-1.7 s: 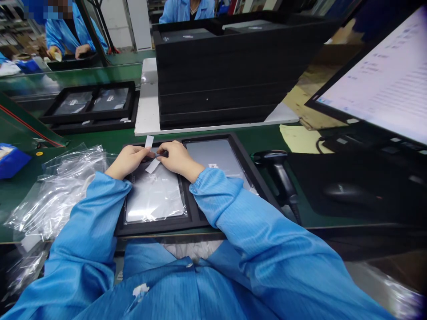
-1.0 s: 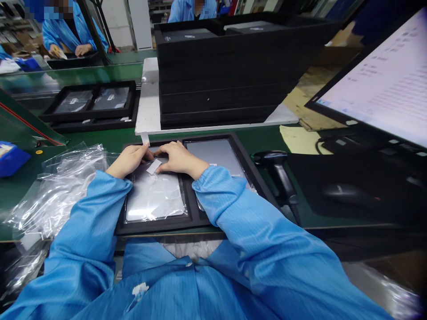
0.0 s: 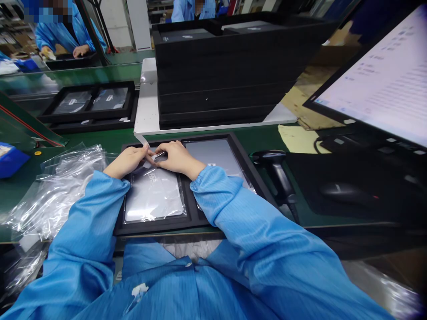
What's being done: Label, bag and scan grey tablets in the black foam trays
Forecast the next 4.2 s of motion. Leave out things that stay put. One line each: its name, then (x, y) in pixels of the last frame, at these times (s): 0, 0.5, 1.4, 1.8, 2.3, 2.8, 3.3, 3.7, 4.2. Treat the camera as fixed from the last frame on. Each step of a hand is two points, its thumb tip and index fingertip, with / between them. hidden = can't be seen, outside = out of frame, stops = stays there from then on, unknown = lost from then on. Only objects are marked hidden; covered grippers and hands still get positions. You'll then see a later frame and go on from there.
white barcode label: (142, 140) (139, 138) (134, 134) (137, 137) (138, 133) (114, 124) (132, 135) (130, 134) (108, 126)
white barcode label: (155, 157) (152, 159) (151, 160) (151, 162) (151, 162) (141, 168) (146, 162) (147, 162) (137, 160)
left hand: (152, 144)/(153, 166) (151, 140)/(151, 165) (144, 136)/(149, 158) (147, 138)/(149, 164) (146, 137)/(149, 160) (123, 124)/(142, 149) (143, 136)/(149, 163) (140, 135)/(149, 165) (122, 125)/(142, 159)
right hand: (155, 164)/(154, 156) (157, 158)/(156, 157) (156, 150)/(156, 155) (156, 150)/(155, 156) (156, 151)/(156, 156) (154, 161)/(153, 156) stops

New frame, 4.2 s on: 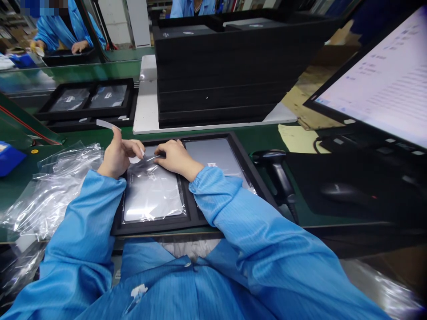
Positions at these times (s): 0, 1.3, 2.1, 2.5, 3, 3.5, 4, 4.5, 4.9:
white barcode label: (106, 124) (149, 138) (154, 145) stops
white barcode label: (136, 159) (153, 151) hidden hidden hidden hidden hidden hidden hidden
left hand: (120, 123)/(141, 158) (153, 144)/(148, 145) (150, 151)/(154, 152) (150, 153)/(153, 154) stops
right hand: (154, 161)/(153, 156) (158, 152)/(156, 148) (155, 148)/(158, 144) (155, 147)/(158, 142) (155, 148)/(157, 143) (156, 149)/(156, 144) (157, 148)/(156, 144) (155, 149)/(156, 144) (153, 148)/(157, 144)

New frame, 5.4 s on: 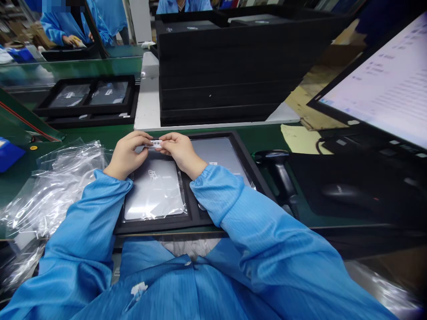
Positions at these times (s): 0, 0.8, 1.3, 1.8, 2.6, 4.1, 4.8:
white barcode label: (156, 143) (152, 147) (150, 147) (154, 146) (151, 141) (164, 132) (161, 157)
left hand: (147, 147)/(152, 146) (159, 152)/(156, 144) (158, 148)/(154, 144) (151, 144)/(153, 140) (147, 143)/(146, 142) (147, 153)/(148, 150) (143, 168)/(137, 162)
right hand: (158, 144)/(160, 140) (158, 147)/(158, 143) (151, 147)/(157, 143) (158, 146)/(160, 141) (165, 137)/(169, 135) (168, 129)/(172, 133) (160, 158)/(157, 156)

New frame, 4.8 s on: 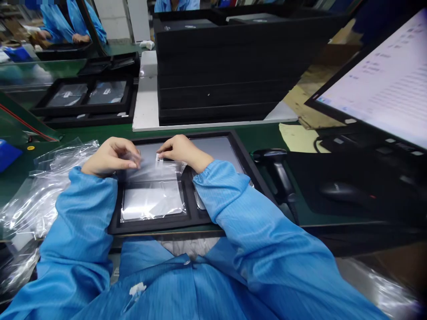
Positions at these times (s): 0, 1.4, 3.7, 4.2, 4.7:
clear plastic bag: (152, 185) (165, 178) stops
black handheld barcode scanner: (280, 172) (274, 158) (287, 169) (287, 169) (266, 129)
black computer mouse: (341, 191) hidden (363, 184) hidden hidden
left hand: (140, 168)/(134, 161) (131, 144)/(135, 141) unknown
right hand: (158, 157)/(155, 155) (252, 149)/(261, 153) (338, 167)/(364, 177) (311, 162)/(314, 162) (254, 141)/(255, 139)

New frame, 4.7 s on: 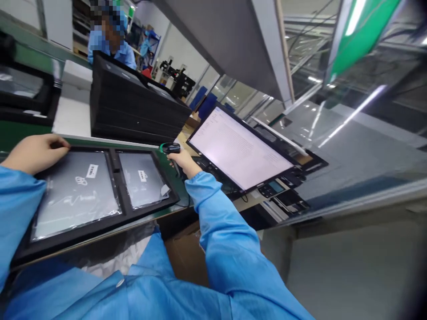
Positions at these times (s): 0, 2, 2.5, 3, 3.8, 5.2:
clear plastic bag: (77, 194) (77, 194) (77, 194) (77, 194) (77, 194) (71, 211)
black handheld barcode scanner: (172, 153) (180, 179) stops
right hand: (167, 159)/(167, 158) (197, 178)/(208, 182) (197, 178)/(207, 182) (198, 175)/(201, 174) (99, 164)/(107, 164) (80, 177)/(91, 172)

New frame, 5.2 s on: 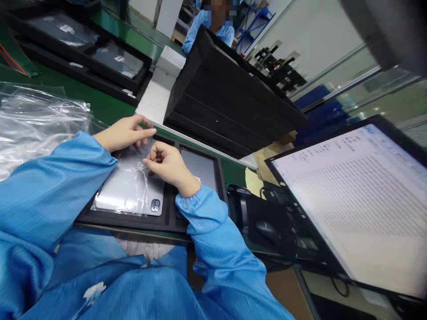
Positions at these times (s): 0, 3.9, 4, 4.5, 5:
clear plastic bag: (125, 182) (77, 70) (68, 100) (64, 128) (64, 128)
left hand: (153, 136)/(151, 130) (101, 96)/(67, 69) (105, 115)/(70, 110) (69, 39)/outside (117, 123)/(111, 117)

